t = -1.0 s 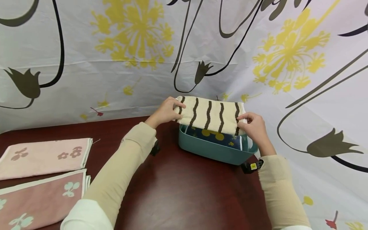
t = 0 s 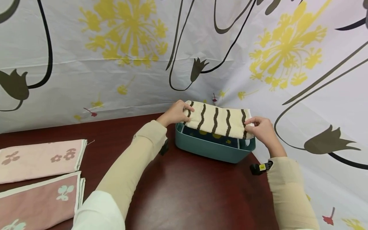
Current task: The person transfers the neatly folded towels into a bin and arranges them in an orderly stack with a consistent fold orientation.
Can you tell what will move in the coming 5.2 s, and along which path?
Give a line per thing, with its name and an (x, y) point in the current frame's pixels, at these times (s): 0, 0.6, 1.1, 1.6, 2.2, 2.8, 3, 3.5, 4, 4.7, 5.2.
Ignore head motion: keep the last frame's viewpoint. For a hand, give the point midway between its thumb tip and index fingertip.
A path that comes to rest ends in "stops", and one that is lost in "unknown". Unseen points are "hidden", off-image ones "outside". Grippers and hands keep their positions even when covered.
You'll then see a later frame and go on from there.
cream towel with brown wavy stripes: (217, 119) (216, 121) (216, 122) (215, 124) (215, 125) (214, 128) (214, 129) (213, 130) (213, 131) (210, 134) (213, 132)
right hand: (249, 126) (246, 122) (244, 120) (241, 119) (240, 120) (241, 124) (239, 126) (239, 130) (238, 134) (235, 139) (236, 132)

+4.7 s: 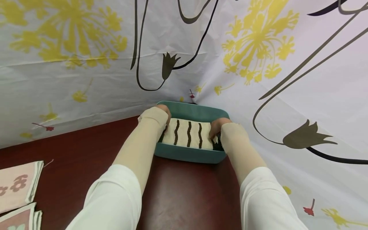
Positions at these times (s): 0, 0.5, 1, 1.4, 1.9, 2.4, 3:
left hand: (172, 123) (170, 126) (171, 121) (169, 123) (164, 121) (153, 120) (134, 127)
right hand: (214, 138) (214, 131) (212, 125) (204, 125) (194, 128) (182, 127) (164, 131)

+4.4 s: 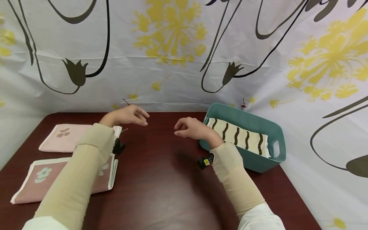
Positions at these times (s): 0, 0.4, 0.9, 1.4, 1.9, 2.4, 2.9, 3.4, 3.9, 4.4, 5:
left hand: (151, 121) (139, 126) (130, 134) (119, 142) (110, 148) (101, 152) (91, 158) (77, 164) (66, 166) (54, 170) (35, 175)
right hand: (178, 132) (167, 135) (158, 141) (150, 148) (142, 155) (132, 164) (125, 169) (122, 171) (119, 172) (114, 172) (111, 172)

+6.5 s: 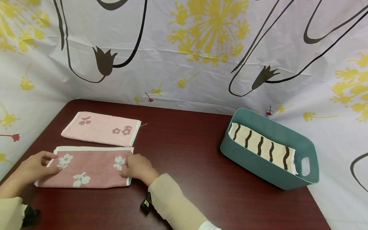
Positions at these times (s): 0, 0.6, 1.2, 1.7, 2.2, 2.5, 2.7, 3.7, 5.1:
dusty pink towel with white flowers: (87, 167) (88, 167) (89, 166) (95, 161) (104, 154) (111, 150) (115, 148) (147, 137) (185, 128)
left hand: (59, 162) (65, 161) (64, 158) (67, 153) (76, 146) (83, 143) (88, 141) (121, 129) (159, 116)
right hand: (127, 172) (126, 171) (128, 167) (134, 163) (144, 157) (153, 153) (158, 151) (187, 141) (222, 135)

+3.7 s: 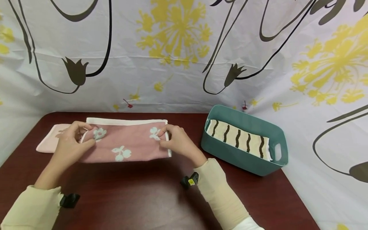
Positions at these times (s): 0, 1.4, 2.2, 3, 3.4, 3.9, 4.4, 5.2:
dusty pink towel with white flowers: (125, 141) (161, 128) (178, 125) (199, 124) (209, 125) (220, 127) (233, 128) (246, 128)
left hand: (96, 135) (134, 119) (154, 112) (177, 110) (187, 111) (200, 111) (213, 111) (226, 113)
right hand: (164, 140) (196, 130) (212, 131) (232, 132) (242, 134) (253, 136) (266, 137) (279, 137)

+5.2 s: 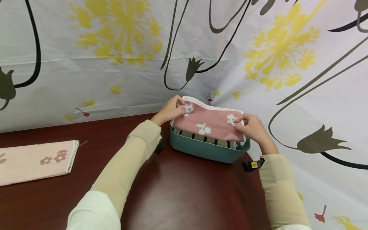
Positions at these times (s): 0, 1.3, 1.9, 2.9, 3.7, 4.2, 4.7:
dusty pink towel with white flowers: (208, 121) (210, 120) (210, 126) (207, 132) stops
right hand: (239, 125) (236, 122) (233, 125) (231, 135) (232, 135) (233, 131) (234, 121)

